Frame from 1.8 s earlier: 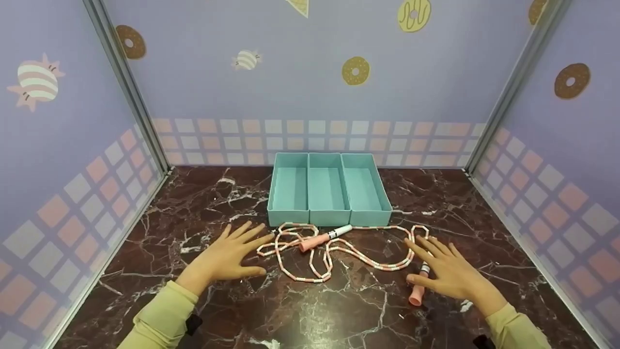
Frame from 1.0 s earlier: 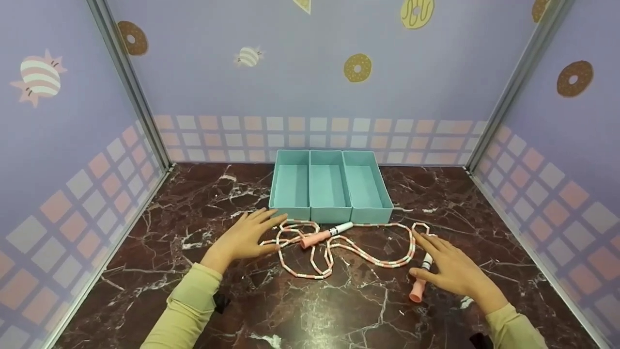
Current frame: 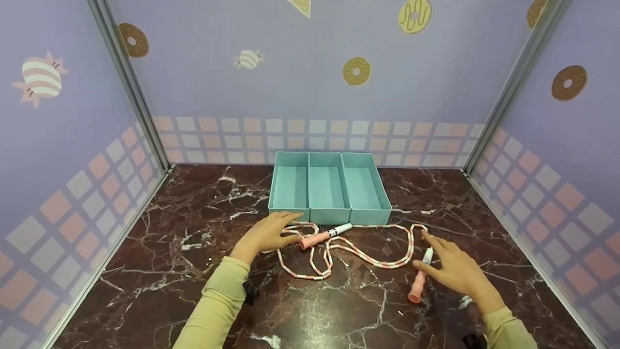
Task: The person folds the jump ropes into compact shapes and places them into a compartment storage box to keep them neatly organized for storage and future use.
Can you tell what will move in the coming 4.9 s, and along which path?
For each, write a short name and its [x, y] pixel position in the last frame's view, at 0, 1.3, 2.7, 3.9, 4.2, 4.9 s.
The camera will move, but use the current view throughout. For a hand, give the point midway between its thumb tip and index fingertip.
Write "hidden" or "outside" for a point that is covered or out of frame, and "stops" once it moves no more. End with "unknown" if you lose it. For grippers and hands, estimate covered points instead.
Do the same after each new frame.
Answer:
left hand: [299, 222] [322, 222] [328, 225] [333, 227] stops
right hand: [414, 242] [420, 240] [424, 255] [422, 262] [423, 262] [411, 253]

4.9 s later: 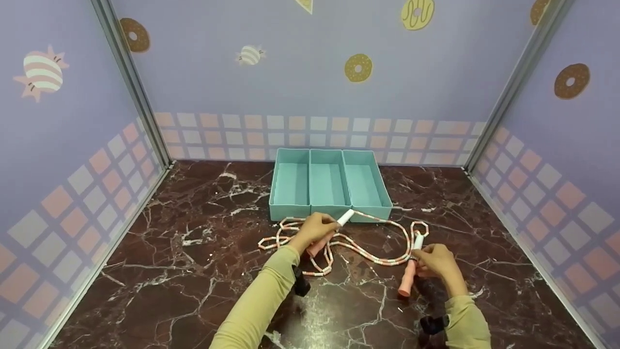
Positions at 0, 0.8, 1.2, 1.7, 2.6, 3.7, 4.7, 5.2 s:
pink and white beaded jump rope: [344, 239] [344, 240] [345, 242] [343, 242] [342, 243] [335, 248] stops
left hand: [335, 222] [332, 226] [330, 231] [320, 235] [325, 238] [332, 239] [336, 244] [337, 246]
right hand: [411, 250] [394, 246] [385, 245] [375, 245] [360, 243] [342, 242] stops

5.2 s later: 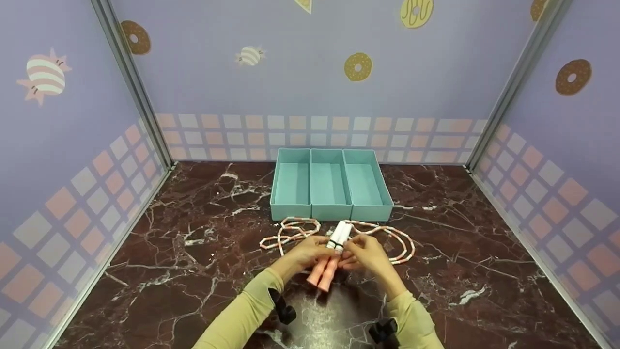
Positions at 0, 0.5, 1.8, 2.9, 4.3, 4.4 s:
pink and white beaded jump rope: [334, 248] [334, 247] [330, 241] [326, 237] stops
left hand: [338, 245] [336, 247] [329, 241] [324, 233] [322, 226] [321, 226]
right hand: [341, 240] [345, 239] [363, 225] [362, 219] [359, 229] [357, 230]

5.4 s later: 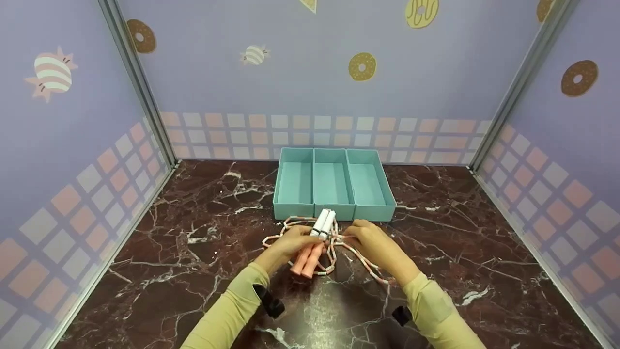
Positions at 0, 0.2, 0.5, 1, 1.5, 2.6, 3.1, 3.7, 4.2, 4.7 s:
pink and white beaded jump rope: [323, 240] [322, 241] [322, 243] [322, 246] [322, 248] [331, 254] [333, 255] [334, 250] [334, 244] [332, 240]
left hand: [321, 236] [322, 238] [326, 240] [328, 247] [330, 247] [329, 259] [330, 262] [333, 256] [337, 247] [337, 240]
right hand: [341, 236] [336, 236] [333, 238] [330, 238] [326, 238] [327, 245] [332, 241] [334, 230] [337, 226] [343, 226]

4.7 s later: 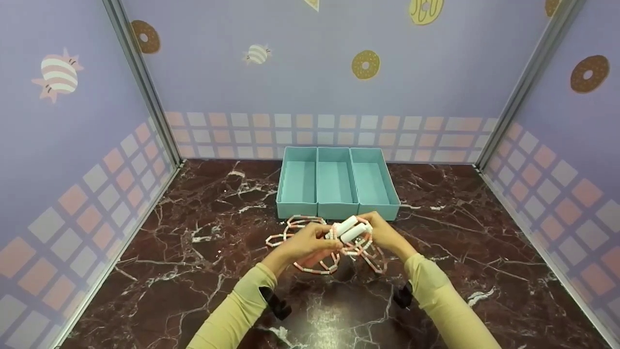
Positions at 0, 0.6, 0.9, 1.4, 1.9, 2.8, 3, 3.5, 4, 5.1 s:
pink and white beaded jump rope: [335, 239] [332, 234] [330, 231] [324, 226] [319, 222] [311, 219] [311, 220] [313, 221] [317, 227] [328, 248]
left hand: [340, 240] [333, 230] [330, 225] [325, 217] [319, 211] [306, 210] [306, 210] [307, 212] [313, 221] [322, 250]
right hand: [346, 225] [346, 229] [346, 231] [346, 232] [343, 235] [339, 240] [338, 242] [338, 245] [339, 249] [345, 254]

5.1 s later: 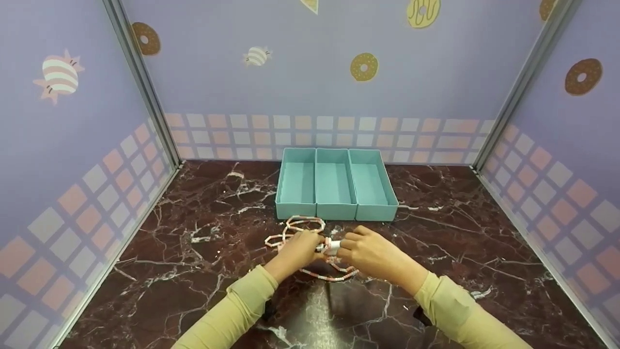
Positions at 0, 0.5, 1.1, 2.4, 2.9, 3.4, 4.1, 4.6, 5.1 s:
pink and white beaded jump rope: [326, 248] [334, 259] [338, 263] [342, 243] [337, 235] [326, 222] [320, 217] stops
left hand: [321, 250] [323, 260] [327, 267] [339, 241] [336, 230] [324, 216] [317, 208] stops
right hand: [344, 253] [341, 249] [341, 240] [343, 229] [343, 229] [337, 233] [335, 238] [334, 241] [333, 244]

